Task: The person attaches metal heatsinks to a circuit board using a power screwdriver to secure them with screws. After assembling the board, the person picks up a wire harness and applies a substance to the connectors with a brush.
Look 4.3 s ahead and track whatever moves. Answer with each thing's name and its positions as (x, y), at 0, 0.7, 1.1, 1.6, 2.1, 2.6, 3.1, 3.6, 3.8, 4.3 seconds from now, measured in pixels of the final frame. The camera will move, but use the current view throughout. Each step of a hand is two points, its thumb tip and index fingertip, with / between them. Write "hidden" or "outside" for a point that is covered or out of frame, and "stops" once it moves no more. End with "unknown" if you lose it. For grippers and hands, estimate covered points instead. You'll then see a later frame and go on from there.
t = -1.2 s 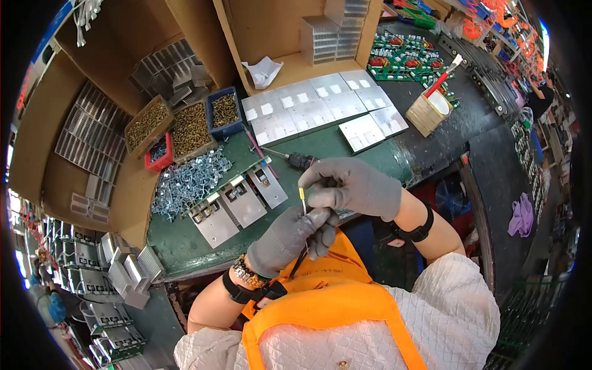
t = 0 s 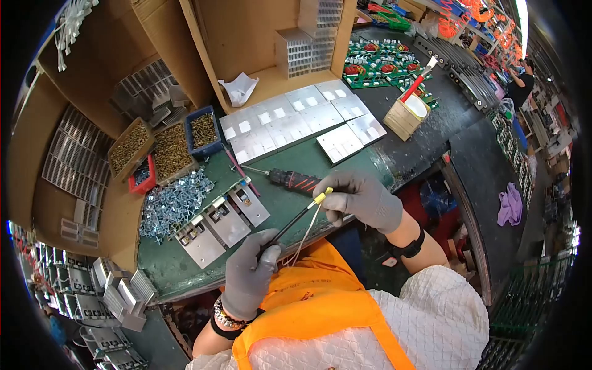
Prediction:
wire harness with yellow tips: (298, 220) (297, 241) (301, 243) (303, 225) (305, 222) (311, 221) (316, 220) (323, 228) (333, 226) (335, 224)
red-handled brush: (417, 81) (417, 81) (417, 81) (417, 81) (417, 81) (417, 81) (417, 81) (417, 81) (419, 77) (469, 107)
left hand: (270, 249)/(273, 233) (296, 228)/(295, 216) (299, 224)/(311, 227) (302, 223)/(308, 225) (307, 225)/(309, 229) (314, 233)/(315, 241) (311, 226)/(317, 224) (322, 216)/(323, 219) (332, 212)/(331, 219) (334, 212)/(333, 216)
right hand: (324, 199)/(317, 196) (305, 228)/(298, 219) (311, 226)/(311, 211) (312, 216)/(317, 212) (313, 219)/(319, 216) (319, 231)/(320, 225) (325, 213)/(322, 210) (401, 105)/(400, 97) (407, 92)/(409, 81) (450, 89)/(442, 95)

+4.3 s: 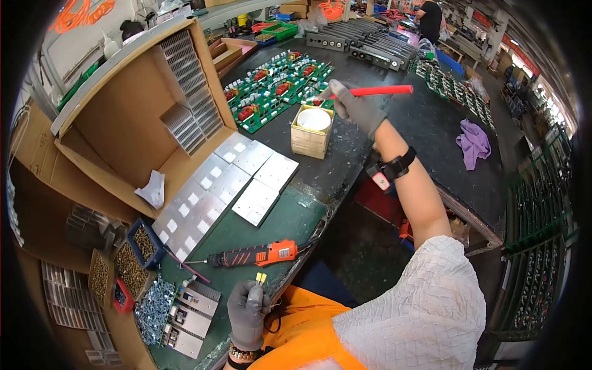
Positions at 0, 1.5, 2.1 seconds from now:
wire harness with yellow tips: (265, 296) (244, 284) (246, 286)
red-handled brush: (365, 92) (284, 189) (268, 194)
left hand: (258, 287)/(261, 289) (242, 283)/(247, 285) (244, 290)/(246, 291)
right hand: (330, 90)/(326, 100) (241, 216)/(255, 237) (229, 244)/(244, 257)

